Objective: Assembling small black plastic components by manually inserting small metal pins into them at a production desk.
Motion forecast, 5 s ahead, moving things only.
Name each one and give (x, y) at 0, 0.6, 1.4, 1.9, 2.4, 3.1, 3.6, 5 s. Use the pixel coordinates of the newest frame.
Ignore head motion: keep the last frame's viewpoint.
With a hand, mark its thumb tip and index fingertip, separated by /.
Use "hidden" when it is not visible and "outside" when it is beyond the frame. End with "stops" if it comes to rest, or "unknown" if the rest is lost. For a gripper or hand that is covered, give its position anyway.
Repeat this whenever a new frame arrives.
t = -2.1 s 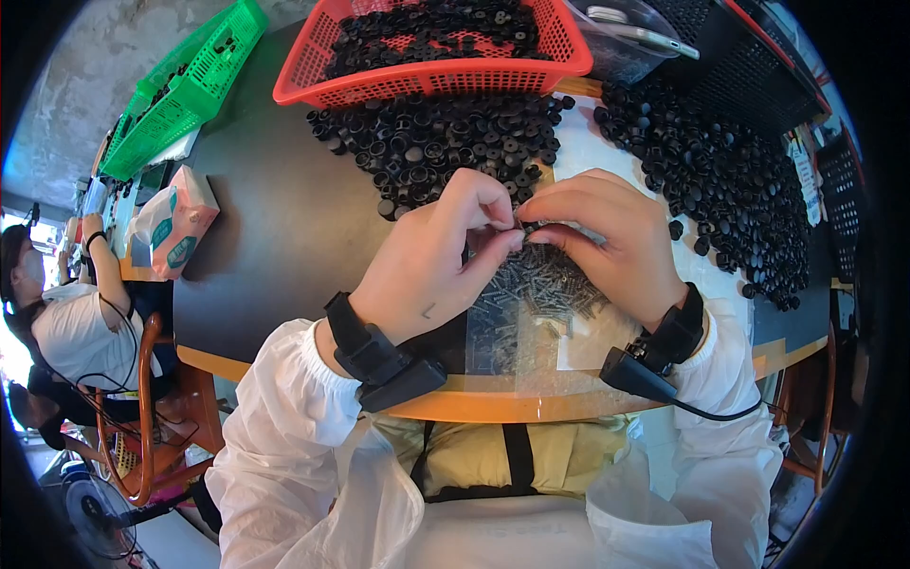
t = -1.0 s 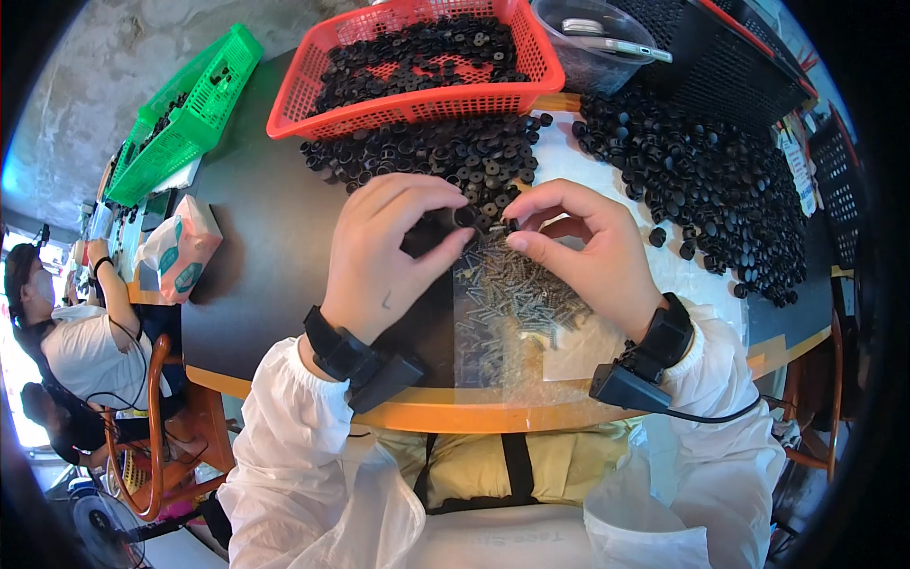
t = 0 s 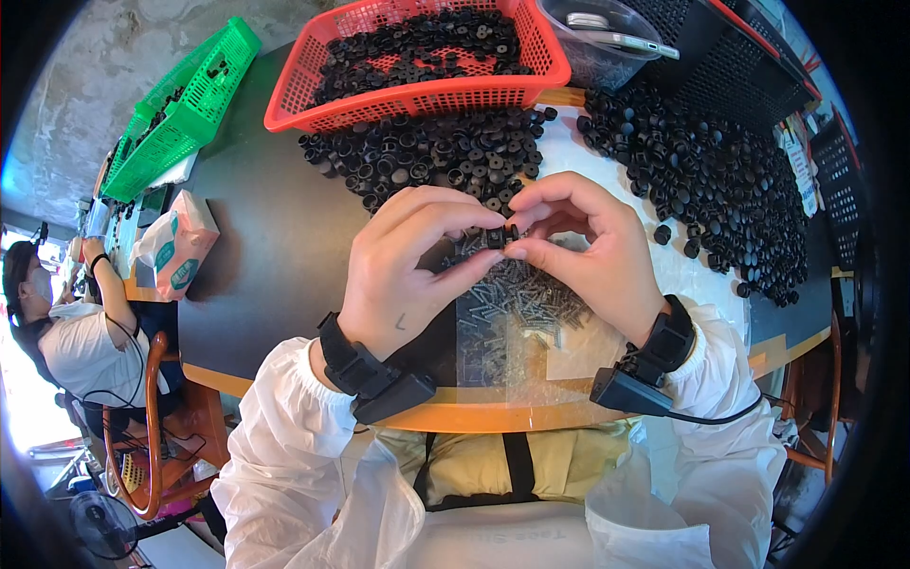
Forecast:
black plastic disc with center hole: (512, 233) (518, 239) (527, 283) hidden hidden hidden hidden hidden
black plastic cap: (495, 238) (502, 243) (520, 287) hidden hidden hidden hidden hidden
black plastic disc with center hole: hidden hidden hidden hidden (535, 177) (530, 198) (526, 218) (528, 200)
left hand: (486, 256)/(489, 219) (495, 261)/(494, 219) (505, 280)/(534, 264) (453, 219)/(456, 174) (476, 253)/(482, 236) (476, 236)/(475, 223) (464, 238)/(469, 227) (477, 250)/(481, 235)
right hand: (515, 246)/(513, 214) (522, 253)/(520, 222) (522, 309)/(504, 271) (658, 126)/(652, 93) (543, 188)/(543, 169) (542, 208)/(529, 178) (528, 234)/(512, 200) (531, 214)/(521, 193)

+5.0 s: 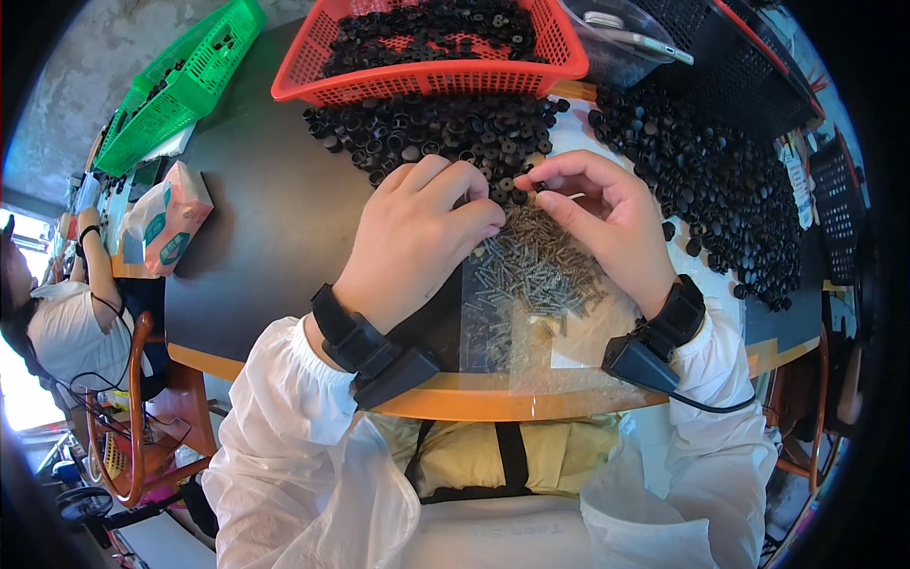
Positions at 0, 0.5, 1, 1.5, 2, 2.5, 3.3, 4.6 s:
black plastic disc with center hole: (540, 186) (540, 200) (529, 217) (568, 173) (543, 187) (518, 223) (523, 217) (534, 216)
small metal pin: hidden (524, 208) (519, 219) (562, 173) (556, 188) hidden hidden hidden
left hand: (485, 234)/(490, 219) (501, 213)/(507, 185) (504, 237)/(509, 175) (439, 203)/(436, 166) (440, 195)/(440, 167) (477, 230)/(489, 194) (485, 232)/(503, 199) (498, 239)/(503, 194)
right hand: (543, 201)/(534, 179) (544, 212)/(535, 186) (533, 232)/(530, 206) (579, 178)/(567, 158) (550, 206)/(545, 171) (523, 241)/(518, 211) (527, 235)/(526, 205) (538, 228)/(532, 204)

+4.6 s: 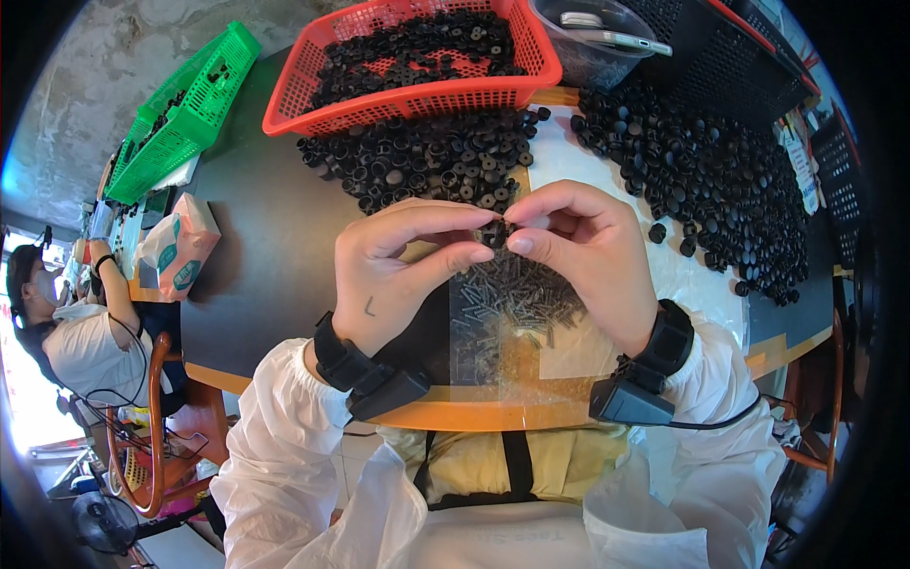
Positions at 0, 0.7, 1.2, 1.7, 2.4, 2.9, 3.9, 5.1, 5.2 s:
black plastic disc with center hole: (509, 232) (507, 242) (500, 256) (508, 276) hidden hidden hidden hidden hidden
black plastic cap: (493, 233) (495, 241) (493, 256) (503, 277) hidden hidden hidden hidden hidden
black plastic disc with center hole: hidden hidden hidden hidden hidden (547, 176) (516, 222) (508, 244) (511, 242)
left hand: (479, 256)/(480, 213) (479, 266)/(480, 222) (472, 261)/(487, 234) (486, 269)/(492, 268) (463, 249)/(479, 234) (459, 270)/(465, 255) (479, 253)/(477, 240) (478, 258)/(476, 244) (486, 268)/(477, 236)
right hand: (514, 244)/(507, 220) (518, 245)/(515, 228) (505, 268)/(478, 229) (510, 298)/(491, 265) (640, 139)/(635, 110) (551, 192)/(546, 167) (524, 230)/(509, 216) (514, 256)/(497, 231) (518, 249)/(504, 223)

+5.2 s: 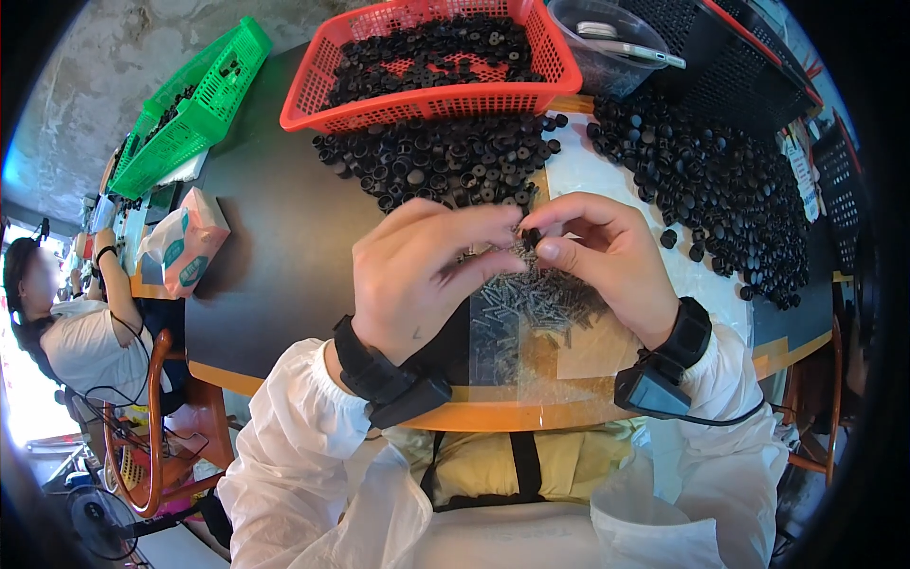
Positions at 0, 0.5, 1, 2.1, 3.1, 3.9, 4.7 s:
black plastic disc with center hole: (532, 238) (552, 189) (523, 229) (521, 247) (519, 257) (527, 288) hidden
small metal pin: (523, 236) (546, 188) hidden hidden hidden hidden hidden
black plastic cap: hidden hidden (497, 232) (502, 248) (510, 256) (522, 292) hidden
left hand: (507, 263)/(501, 231) (451, 203)/(445, 178) (506, 255)/(501, 207) (497, 267)/(493, 227) (497, 268)/(509, 237) (501, 289)/(510, 280) (466, 231)/(475, 213)
right hand: (539, 245)/(525, 219) (567, 199)/(549, 173) (532, 243)/(525, 214) (529, 266)/(525, 229) (526, 277)/(528, 239) (531, 292)/(510, 274) (635, 149)/(625, 107)

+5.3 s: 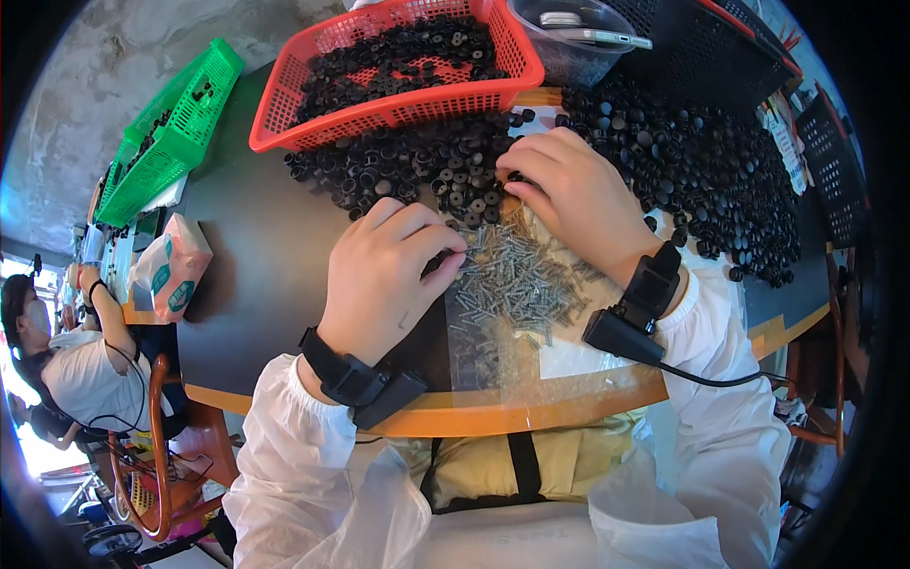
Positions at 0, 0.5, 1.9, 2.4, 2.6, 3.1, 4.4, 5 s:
black plastic disc with center hole: (515, 176) (523, 181) (479, 239) (482, 243) (484, 242) (509, 198) (496, 216) (486, 238)
small metal pin: hidden hidden (472, 240) (473, 243) (475, 243) (503, 198) (490, 214) hidden
black plastic cap: hidden hidden hidden hidden hidden hidden (438, 219) (464, 242)
left hand: (452, 259)/(451, 249) (441, 249)/(442, 242) (456, 253)/(452, 237) (457, 253)/(454, 236) (444, 253)/(449, 233) (411, 211)/(411, 179) (442, 238)/(428, 215) (466, 264)/(465, 221)
right hand: (522, 190)/(512, 165) (527, 194)/(526, 172) (491, 256)/(487, 227) (496, 255)/(483, 227) (495, 253)/(482, 226) (517, 212)/(503, 180) (498, 231)/(493, 206) (493, 250)/(489, 223)

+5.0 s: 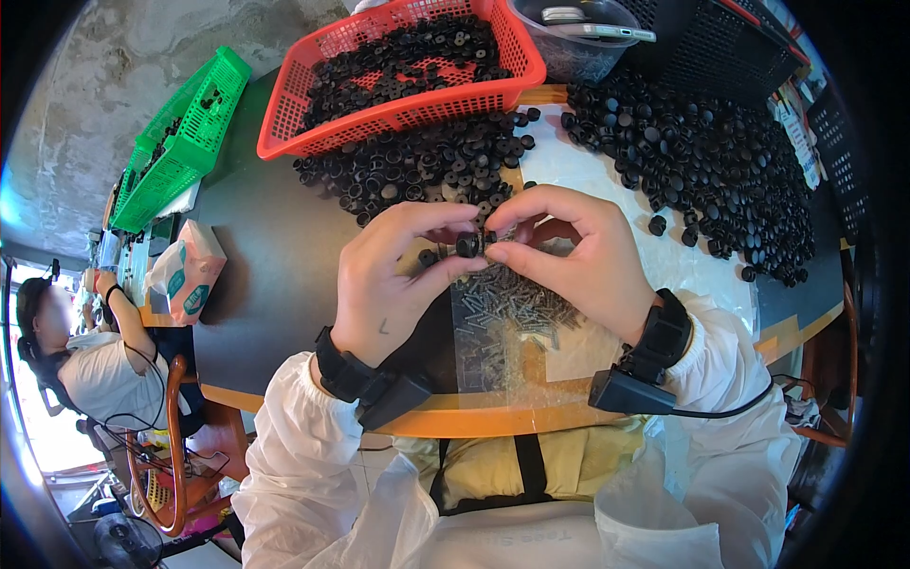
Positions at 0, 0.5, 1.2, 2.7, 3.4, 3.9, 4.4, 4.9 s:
black plastic disc with center hole: (489, 240) (487, 246) (487, 250) (492, 261) (500, 303) hidden hidden hidden
black plastic cap: (468, 245) (466, 249) (473, 253) (478, 263) (492, 305) hidden hidden hidden
left hand: (471, 266)/(467, 224) (467, 268)/(456, 230) (474, 269)/(465, 234) (481, 284)/(473, 240) (484, 316)/(495, 280) (488, 305)/(491, 300) (456, 261)/(465, 238) (468, 271)/(468, 258)
right hand: (496, 252)/(492, 225) (496, 262)/(490, 232) (494, 263)/(491, 236) (505, 274)/(493, 244) (506, 316)/(479, 287) (507, 323)/(484, 301) (610, 136)/(605, 106) (543, 207)/(531, 177)

